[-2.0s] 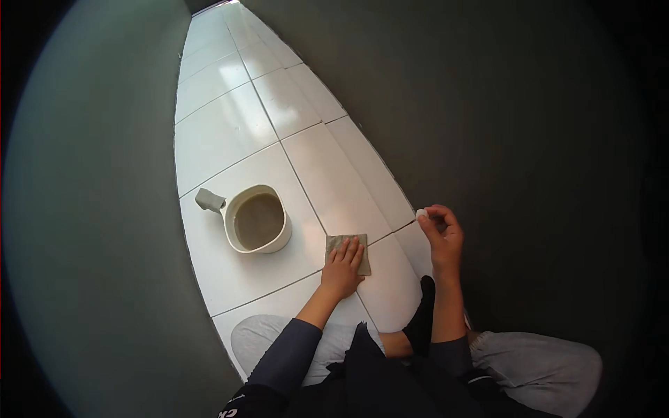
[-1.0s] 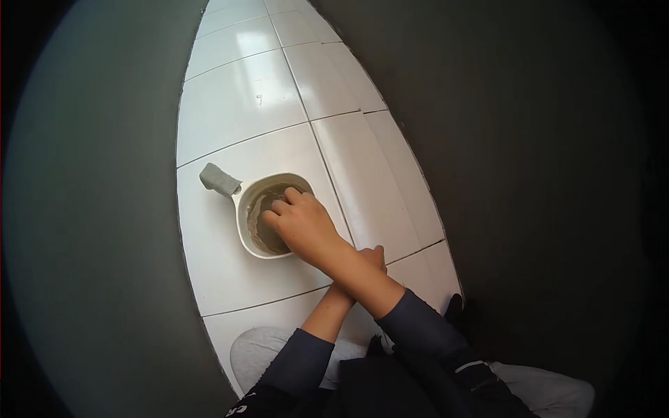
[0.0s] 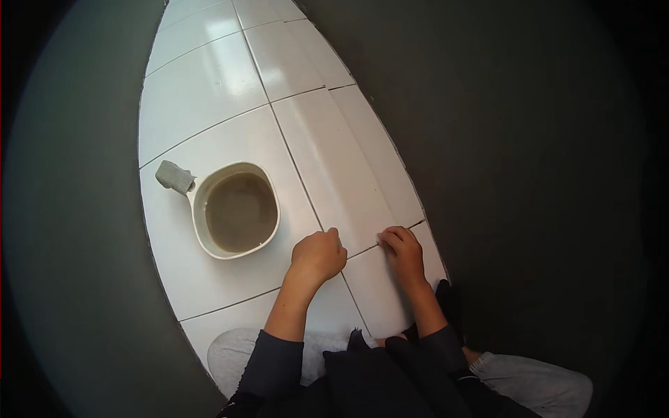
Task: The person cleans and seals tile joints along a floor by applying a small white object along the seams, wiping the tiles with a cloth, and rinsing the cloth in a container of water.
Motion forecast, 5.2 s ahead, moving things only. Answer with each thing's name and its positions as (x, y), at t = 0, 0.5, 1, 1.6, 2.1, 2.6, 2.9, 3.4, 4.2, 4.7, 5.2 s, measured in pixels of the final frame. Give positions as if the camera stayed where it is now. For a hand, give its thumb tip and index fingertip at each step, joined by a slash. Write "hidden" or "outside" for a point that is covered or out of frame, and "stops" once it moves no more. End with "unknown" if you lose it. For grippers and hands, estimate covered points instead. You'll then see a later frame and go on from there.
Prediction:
small white piece: (380, 240) (372, 242) (374, 242) (388, 234) (364, 247) (393, 233) (393, 233) (383, 238) (380, 238) (398, 224) (376, 182)
left hand: (340, 249)/(330, 247) (338, 251)/(330, 249) (338, 251)/(329, 249) (332, 251)/(323, 250) (340, 249)/(332, 248) (333, 251)/(324, 251) (331, 252)/(323, 250) (343, 250)/(334, 249) (339, 255)/(333, 254) (343, 252)/(335, 252) (351, 256)/(342, 254)
right hand: (382, 242)/(382, 236) (379, 249)/(373, 243) (382, 249)/(375, 244) (396, 242)/(388, 236) (374, 253)/(366, 248) (400, 242)/(391, 235) (400, 240)/(393, 233) (393, 245)/(386, 238) (392, 246)/(383, 240) (401, 229)/(401, 221) (375, 185)/(379, 180)

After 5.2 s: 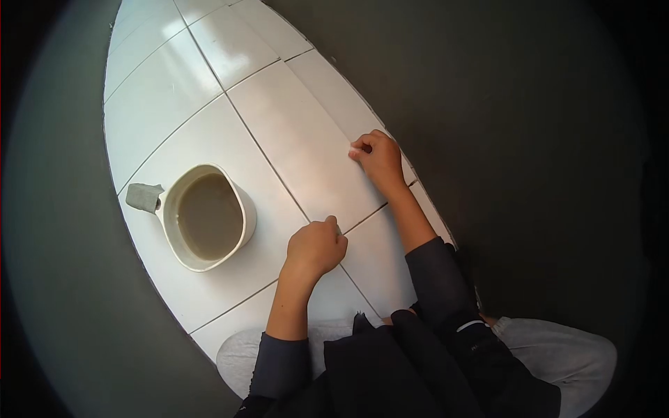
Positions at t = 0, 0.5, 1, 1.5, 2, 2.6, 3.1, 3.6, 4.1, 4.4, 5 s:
small white piece: (352, 149) (359, 159) (358, 159) (364, 168) (370, 177) (379, 186) (365, 166) (366, 167) (366, 167) (382, 191) (379, 187)
left hand: (337, 238)/(328, 236) (354, 243)/(346, 241) stops
right hand: (352, 153)/(356, 147) (362, 165)/(366, 159) (358, 164)/(362, 156) (364, 171)/(367, 165) (370, 184)/(374, 177) (375, 188)/(379, 182) (364, 171)/(370, 165) (366, 171)/(371, 166) (368, 171)/(371, 165) (380, 194)/(385, 189) (379, 190)/(383, 184)

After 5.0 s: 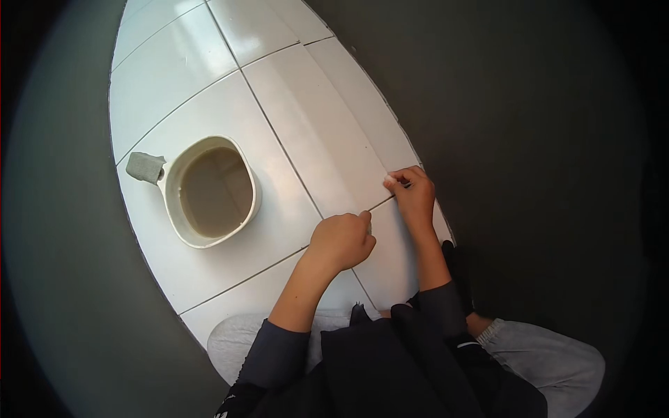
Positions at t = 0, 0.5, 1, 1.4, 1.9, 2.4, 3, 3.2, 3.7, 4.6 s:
grey-green wiping cloth: (369, 226) (360, 221) (342, 210) (333, 204) (336, 204) (336, 207) (338, 205) (327, 204) (317, 199) (325, 201)
small white piece: (388, 179) (395, 183) (363, 212) (372, 200) (375, 205) (361, 211) (357, 213) (380, 199) (369, 204) (387, 196)
left hand: (364, 235)/(356, 231) (356, 230)/(348, 227) (338, 219)/(330, 218) (331, 215)/(323, 213) (334, 215)/(325, 216) (334, 216)/(324, 216) (331, 214)/(323, 215) (324, 215)/(315, 213) (314, 212)/(307, 210) (321, 212)/(313, 213)
right hand: (388, 182)/(392, 177) (395, 189)/(399, 183) (366, 216)/(368, 209) (371, 207)/(375, 199) (378, 209)/(378, 202) (369, 216)/(363, 213) (372, 217)/(363, 212) (388, 206)/(380, 200) (373, 214)/(364, 207) (396, 201)/(388, 196)

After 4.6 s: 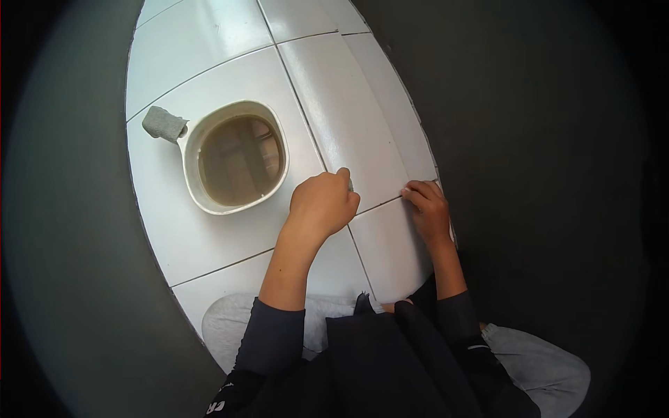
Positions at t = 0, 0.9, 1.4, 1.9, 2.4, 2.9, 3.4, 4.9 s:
grey-green wiping cloth: (350, 185) (355, 186) (343, 179) (342, 178) (339, 181) (342, 193) (346, 207) (255, 254)
small white piece: (403, 191) (383, 198) hidden hidden hidden hidden hidden (429, 201)
left hand: (345, 195)/(336, 196) (349, 195)/(340, 195) (339, 190)/(330, 191) (338, 188)/(329, 187) (335, 190)/(326, 192) (334, 193)/(328, 192) (353, 210)/(344, 193) (263, 290)/(278, 257)
right hand: (411, 198)/(405, 191) (393, 206)/(386, 199) (363, 222)/(352, 213) (324, 239)/(314, 231) (325, 239)/(315, 231) (354, 228)/(342, 218) (374, 219)/(369, 213) (429, 206)/(432, 199)

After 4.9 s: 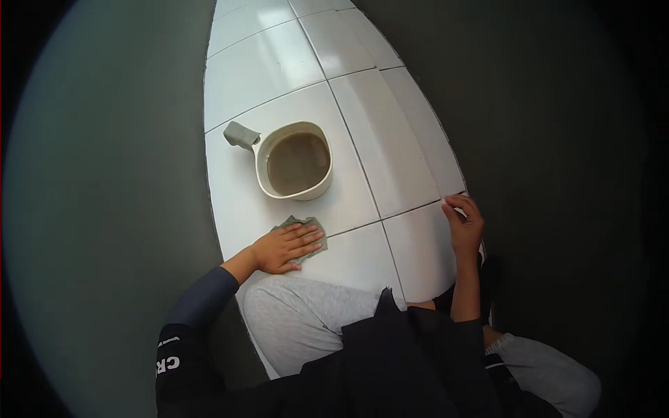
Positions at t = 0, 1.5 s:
grey-green wiping cloth: (301, 238) (303, 135)
small white piece: (444, 202) (435, 176)
left hand: (303, 269)/(319, 244) (309, 131)/(306, 119)
right hand: (445, 206)/(446, 200) (428, 180)/(431, 168)

